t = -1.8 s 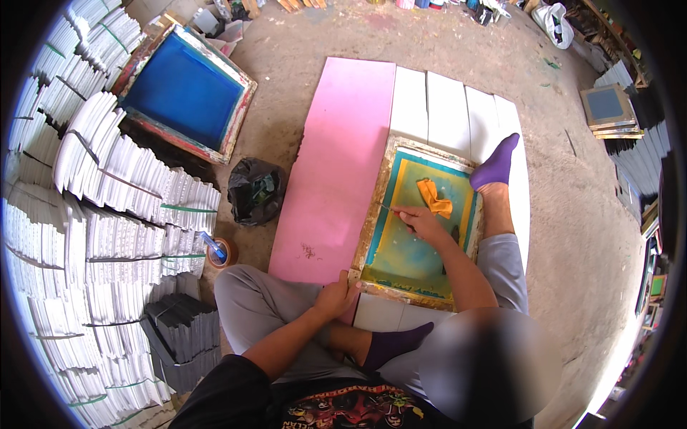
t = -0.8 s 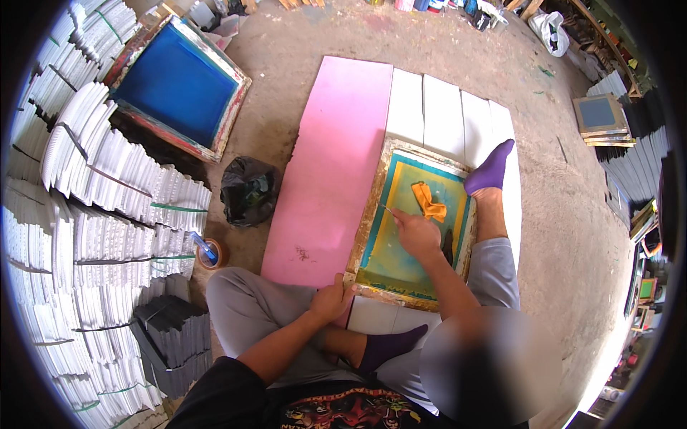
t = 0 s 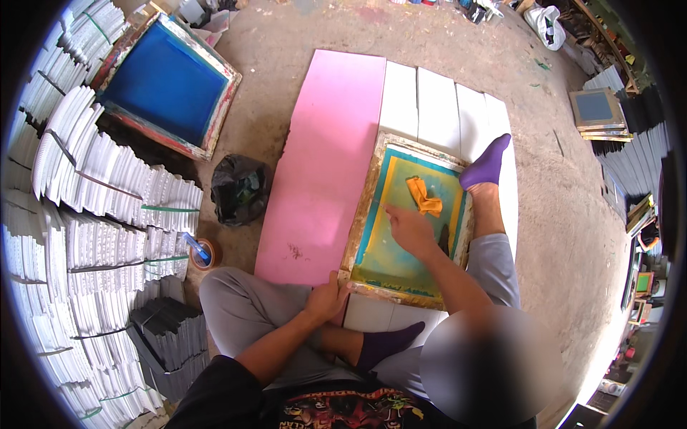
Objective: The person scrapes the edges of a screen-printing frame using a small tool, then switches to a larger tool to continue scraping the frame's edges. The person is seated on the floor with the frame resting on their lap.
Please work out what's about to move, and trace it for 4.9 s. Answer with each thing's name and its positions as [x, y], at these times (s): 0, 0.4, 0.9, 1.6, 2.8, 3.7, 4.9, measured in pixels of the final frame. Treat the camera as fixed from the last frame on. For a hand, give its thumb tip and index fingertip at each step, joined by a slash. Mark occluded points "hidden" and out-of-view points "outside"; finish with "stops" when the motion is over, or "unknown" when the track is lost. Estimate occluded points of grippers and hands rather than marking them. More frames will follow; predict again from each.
small red-handled screwdriver: [389, 211] [386, 214] [380, 208] [388, 212] [388, 201] stops

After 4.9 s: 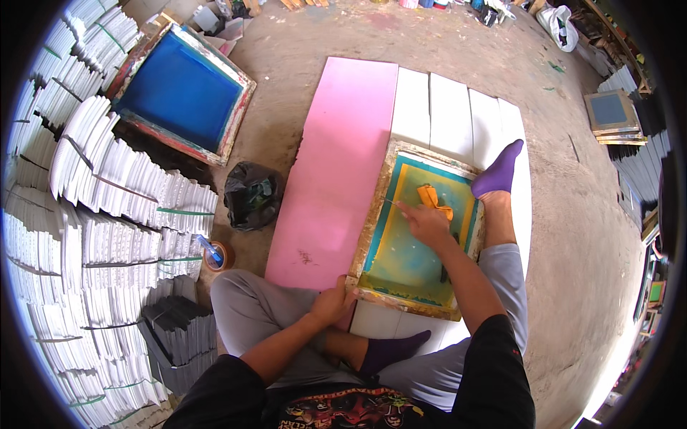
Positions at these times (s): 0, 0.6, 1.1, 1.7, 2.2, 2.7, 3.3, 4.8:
right hand: [408, 215]/[405, 205] [406, 213]/[400, 204] [395, 207]/[390, 199] [407, 211]/[406, 201] [406, 214]/[402, 201] [402, 209]/[400, 198] [405, 213]/[403, 201] [408, 208]/[403, 195]

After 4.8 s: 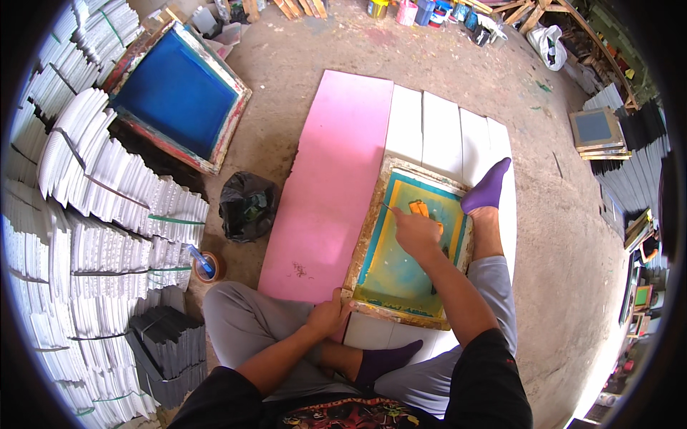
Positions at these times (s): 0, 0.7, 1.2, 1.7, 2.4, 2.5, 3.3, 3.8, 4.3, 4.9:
right hand: [400, 224]/[396, 210] [395, 217]/[390, 211] [405, 218]/[403, 208] [402, 215]/[397, 206] [400, 214]/[398, 205] [399, 215]/[396, 205] [399, 212]/[395, 204] [400, 204]/[393, 203] [406, 211]/[405, 200] [401, 211]/[396, 203]

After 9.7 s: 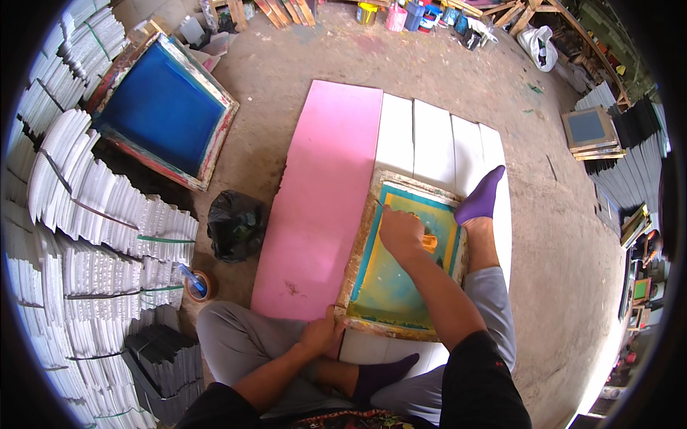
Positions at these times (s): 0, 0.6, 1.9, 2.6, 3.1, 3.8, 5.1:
right hand: [388, 221]/[387, 212] [393, 218]/[389, 209] [393, 211]/[384, 212] [394, 213]/[393, 205] [392, 217]/[389, 207] [393, 212]/[393, 202] [400, 209]/[395, 197]

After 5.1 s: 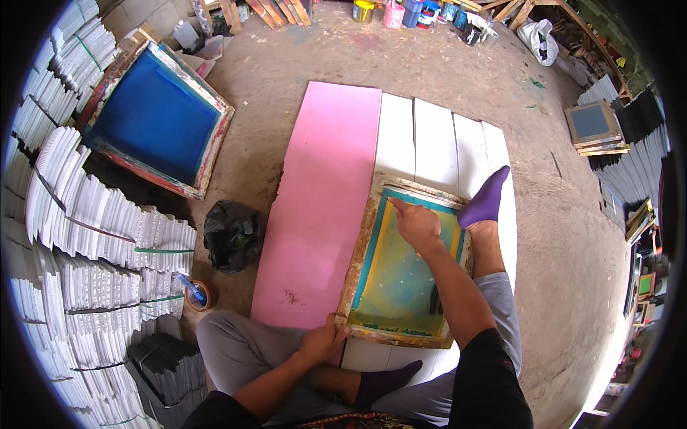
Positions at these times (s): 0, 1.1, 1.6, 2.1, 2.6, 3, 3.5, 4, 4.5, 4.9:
right hand: [401, 213]/[396, 201] [397, 211]/[395, 199] [398, 208]/[394, 205] [400, 207]/[397, 197] [400, 209]/[394, 195] [400, 205]/[399, 196] [401, 205]/[396, 192] [399, 202]/[395, 189] [393, 202]/[392, 188] [403, 203]/[401, 192]

